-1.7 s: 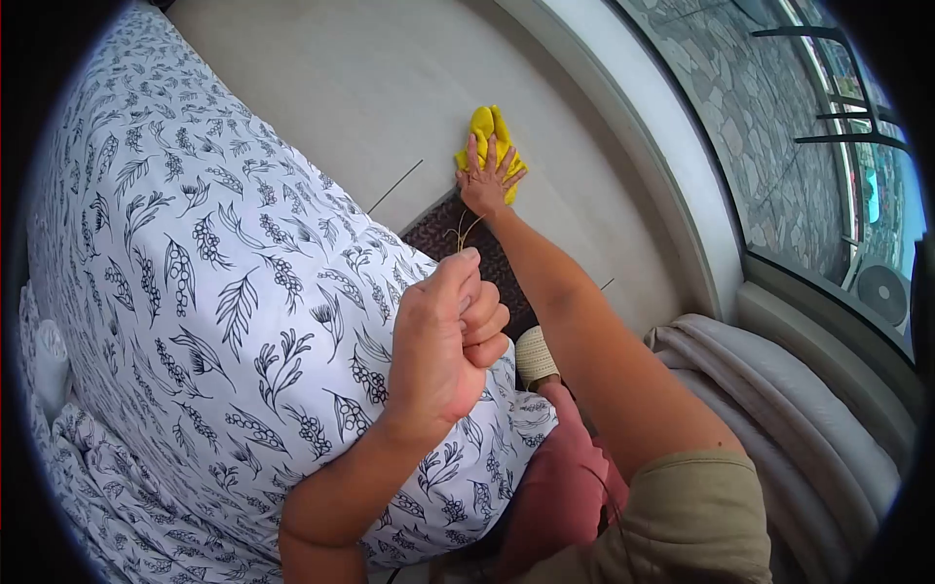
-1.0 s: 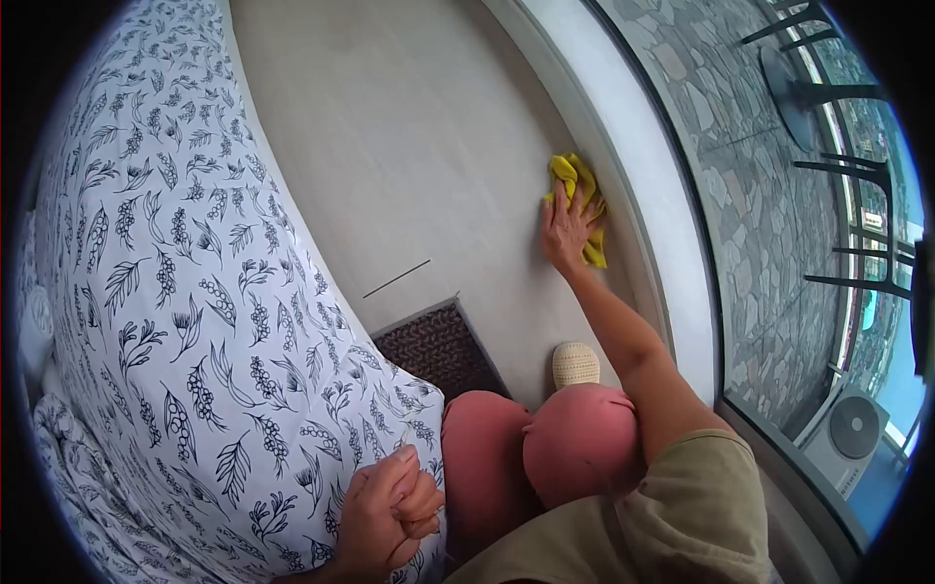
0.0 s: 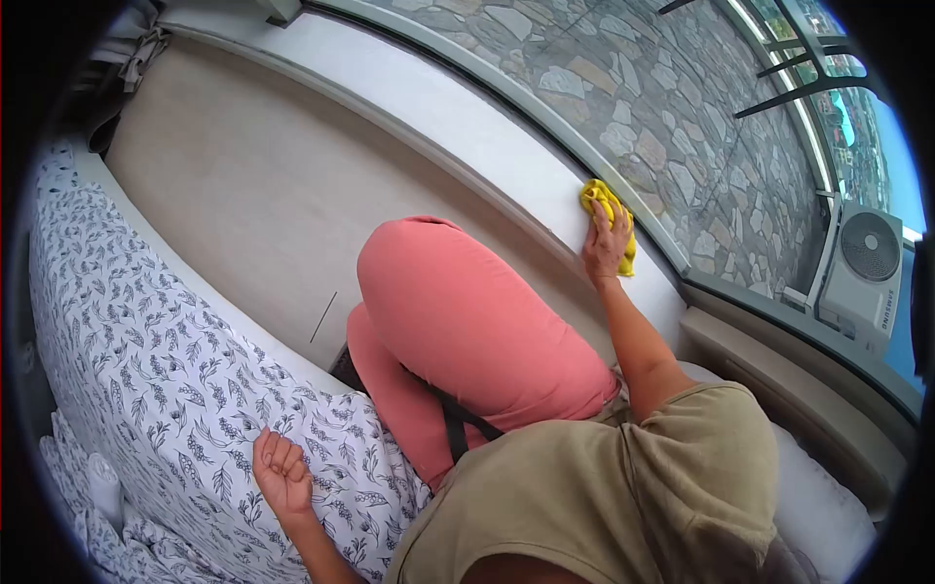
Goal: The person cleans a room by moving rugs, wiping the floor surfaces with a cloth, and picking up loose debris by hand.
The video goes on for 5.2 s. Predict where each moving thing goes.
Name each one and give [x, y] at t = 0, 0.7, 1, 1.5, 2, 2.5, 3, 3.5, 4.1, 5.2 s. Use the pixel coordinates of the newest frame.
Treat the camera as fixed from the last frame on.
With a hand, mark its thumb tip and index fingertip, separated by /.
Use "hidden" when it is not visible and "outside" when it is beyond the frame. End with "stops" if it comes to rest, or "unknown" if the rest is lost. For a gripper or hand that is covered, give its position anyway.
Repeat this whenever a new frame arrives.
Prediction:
yellow cleaning cloth: [609, 219] [339, 36] [288, 32] [227, 32] [200, 186] [236, 219] [203, 97] [178, 60] [139, 108] [144, 78]
left hand: [262, 426]/[265, 457] [236, 410]/[242, 439] [215, 288]/[215, 313] [186, 250]/[186, 269] [172, 262]/[172, 277] [158, 215]/[164, 219] [167, 166]/[170, 172] [174, 166]/[175, 172] [134, 152]/[136, 155] [128, 151]/[130, 153]
right hand: [593, 217]/[597, 198] [292, 72]/[310, 28] [260, 61]/[258, 36] [218, 49]/[210, 41] [202, 190]/[187, 205] [226, 231]/[217, 242] [199, 111]/[189, 107] [172, 75]/[168, 65] [130, 122]/[125, 122] [137, 94]/[132, 92]

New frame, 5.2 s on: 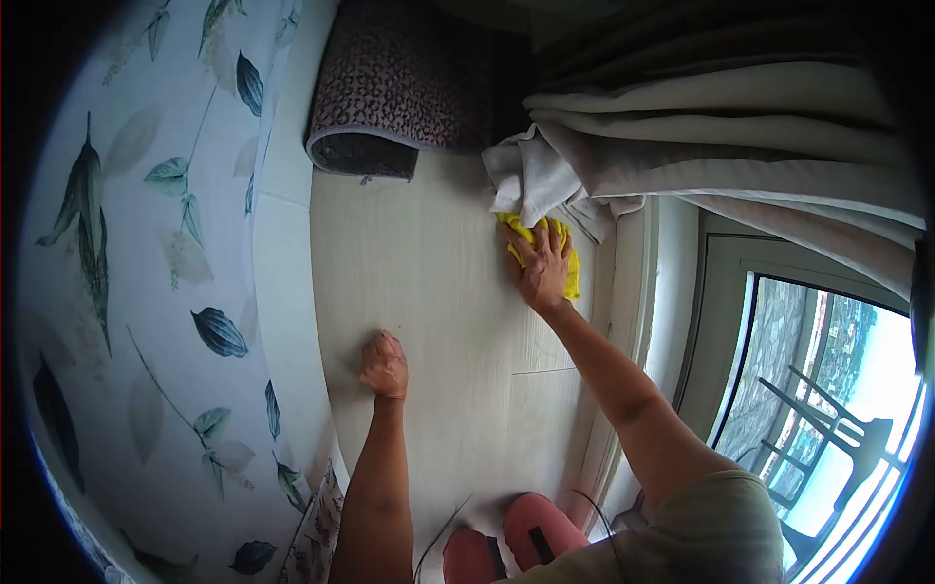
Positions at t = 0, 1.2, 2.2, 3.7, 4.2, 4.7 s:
yellow cleaning cloth: [541, 251] [580, 563] [580, 563] [613, 549] [546, 566] [541, 578]
small purple patchwork rug: [409, 91] [514, 489] [465, 398] [491, 377] [491, 367] [497, 343]
left hand: [384, 329]/[385, 343] [404, 437]/[410, 444] [457, 527]/[447, 540] [499, 476]/[494, 476] [502, 478]/[499, 480] [399, 324]/[412, 335]
right hand: [503, 254]/[504, 223] [664, 564]/[683, 570] [572, 326]/[573, 295] [575, 445]/[578, 434] [541, 469]/[548, 453] [549, 468]/[557, 442]

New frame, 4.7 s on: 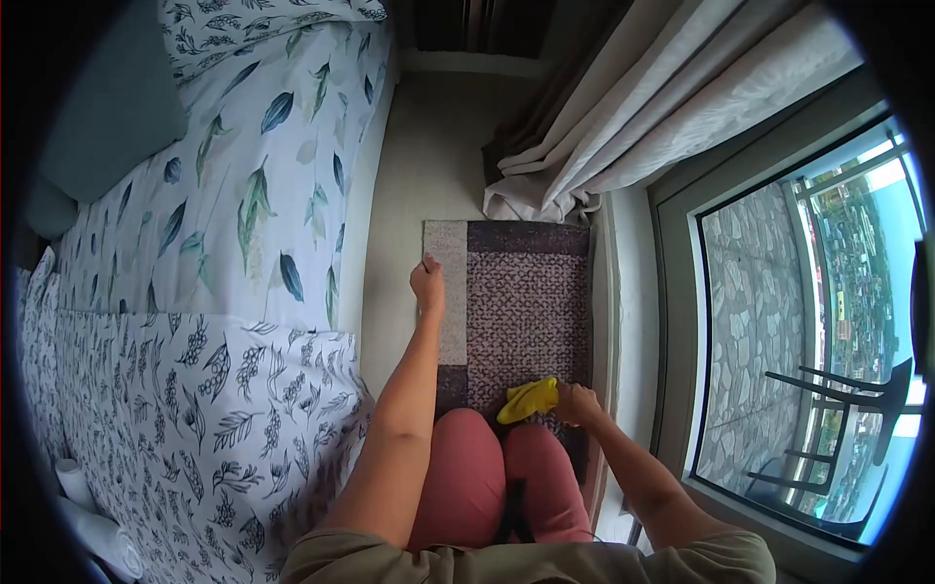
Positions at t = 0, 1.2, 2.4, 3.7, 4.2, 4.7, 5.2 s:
yellow cleaning cloth: [530, 400] [516, 59] [447, 71] [476, 110] [382, 213] [372, 333] outside
beige curtain with brown lining: [672, 109] [734, 278] [736, 180] stops
left hand: [429, 252]/[437, 263] [460, 239]/[455, 250] [461, 204]/[458, 214] [365, 283]/[367, 315] [355, 288]/[353, 319] [314, 256]/[315, 287] [352, 53]/[329, 72]
right hand: [551, 403]/[557, 381] [598, 207]/[612, 202] [467, 151]/[468, 145] [511, 179]/[511, 164] [376, 264]/[371, 243] [376, 367]/[370, 364] [535, 149]/[515, 149]

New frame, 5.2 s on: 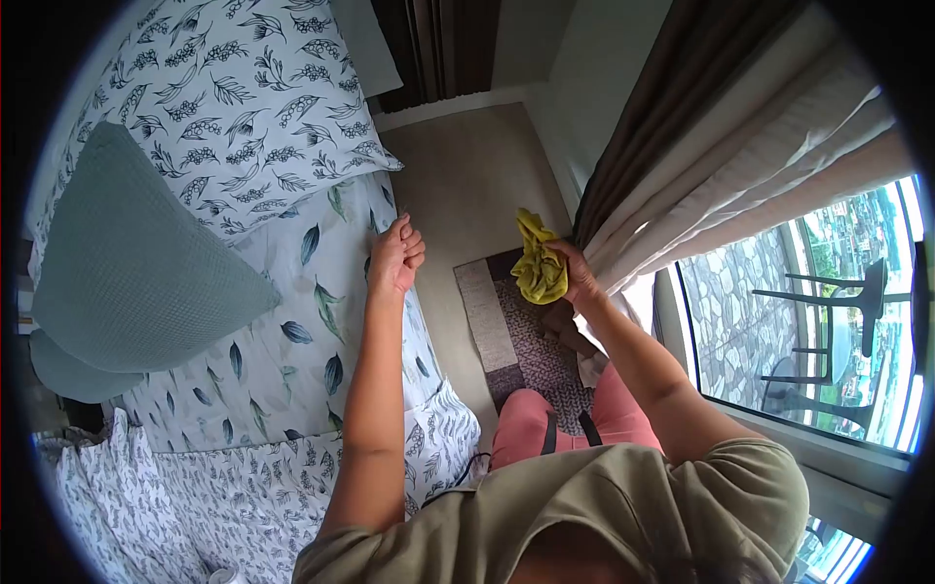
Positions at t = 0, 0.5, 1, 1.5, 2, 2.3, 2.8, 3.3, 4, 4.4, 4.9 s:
yellow cleaning cloth: [539, 263] [526, 162] [520, 133] [430, 128] [480, 155] [552, 128] [573, 152] [621, 222] [557, 185] [637, 363] outside
thin straw-like debris strands: hidden hidden hidden [414, 212] [429, 204] hidden hidden hidden hidden [598, 322] hidden
left hand: [406, 211]/[400, 233] [404, 222]/[396, 245] [398, 265]/[398, 273] [401, 215]/[402, 216] [408, 200]/[407, 210] [413, 187]/[410, 198] [418, 196]/[416, 207] [425, 229]/[423, 237] [488, 201]/[480, 213] [604, 165]/[578, 187] [816, 385]/[812, 393]
right hand: [545, 244]/[529, 241] [530, 165]/[527, 160] [506, 134]/[517, 120] [413, 134]/[418, 125] [477, 165]/[468, 157] [550, 117]/[551, 118] [553, 154]/[571, 139] [606, 217]/[619, 217] [555, 171]/[555, 181] [666, 329]/[653, 332] [743, 571]/[735, 565]

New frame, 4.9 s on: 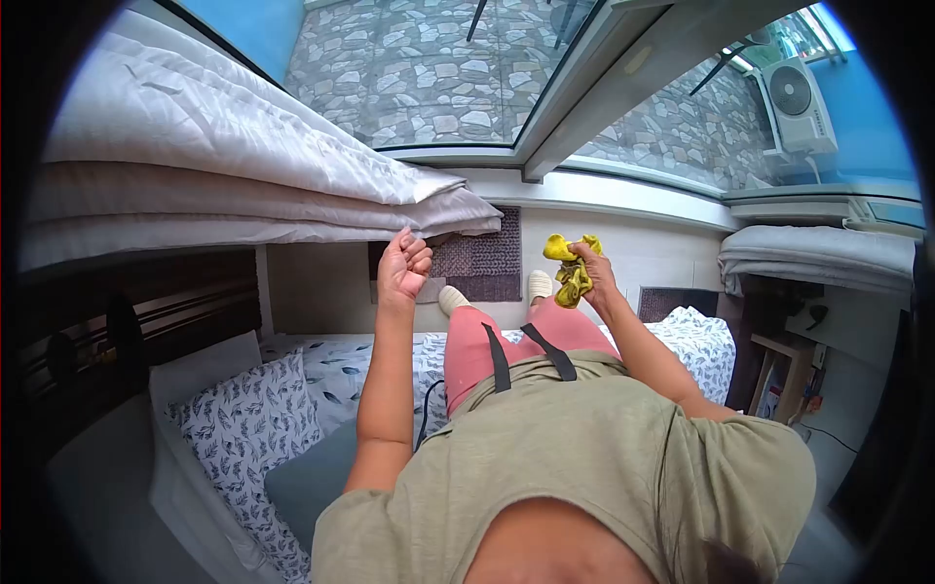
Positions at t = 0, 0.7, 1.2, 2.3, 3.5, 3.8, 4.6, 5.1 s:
yellow cleaning cloth: [571, 267] [411, 155] [430, 156] [556, 205] [738, 318] [709, 282] [703, 244] [725, 288]
thin straw-like debris strands: hidden hidden [399, 215] [506, 226] hidden hidden [724, 246] [724, 261]
beige curtain with brown lining: [234, 161] [262, 246] [320, 215] [434, 186] hidden hidden hidden hidden
left hand: [406, 222]/[398, 244] [343, 184]/[342, 191] [374, 183]/[371, 193] [513, 182]/[506, 189] [772, 278]/[775, 276] [723, 260]/[726, 259] [722, 246]/[725, 245] [723, 259]/[725, 258]
right hand: [569, 242]/[571, 240] [406, 157]/[403, 146] [414, 160]/[413, 154] [556, 201]/[564, 198] [743, 316]/[742, 317] [708, 277]/[712, 278] [698, 234]/[702, 234] [723, 274]/[728, 275]

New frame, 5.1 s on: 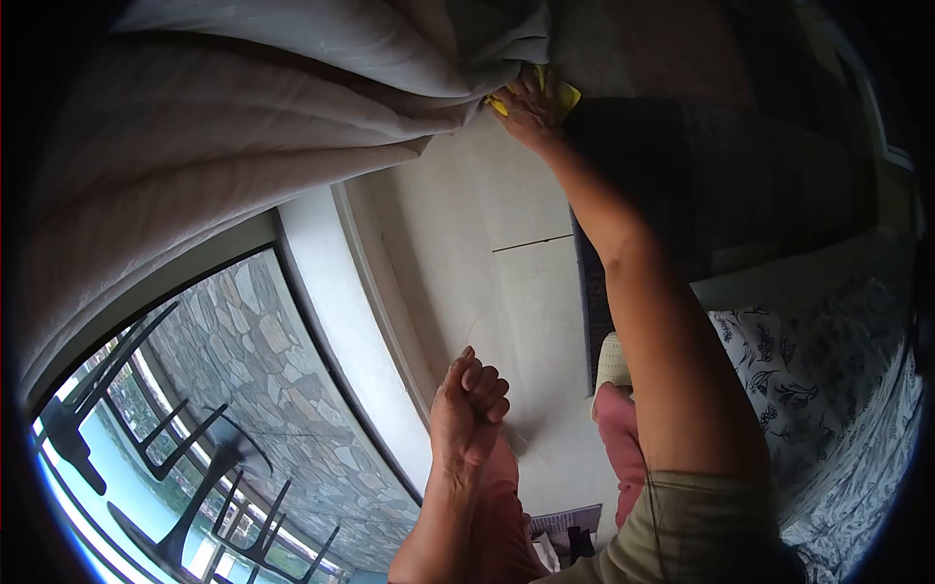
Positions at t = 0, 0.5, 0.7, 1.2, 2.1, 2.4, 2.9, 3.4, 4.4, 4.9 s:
yellow cleaning cloth: [538, 96] [592, 247] [680, 214] hidden hidden hidden [842, 131] [837, 122] [842, 116] [850, 162]
left hand: [464, 349]/[462, 384] [496, 385]/[495, 416] [581, 393]/[574, 444] unknown
right hand: [486, 114]/[481, 91] [582, 237]/[578, 212] [669, 199]/[684, 185] unknown

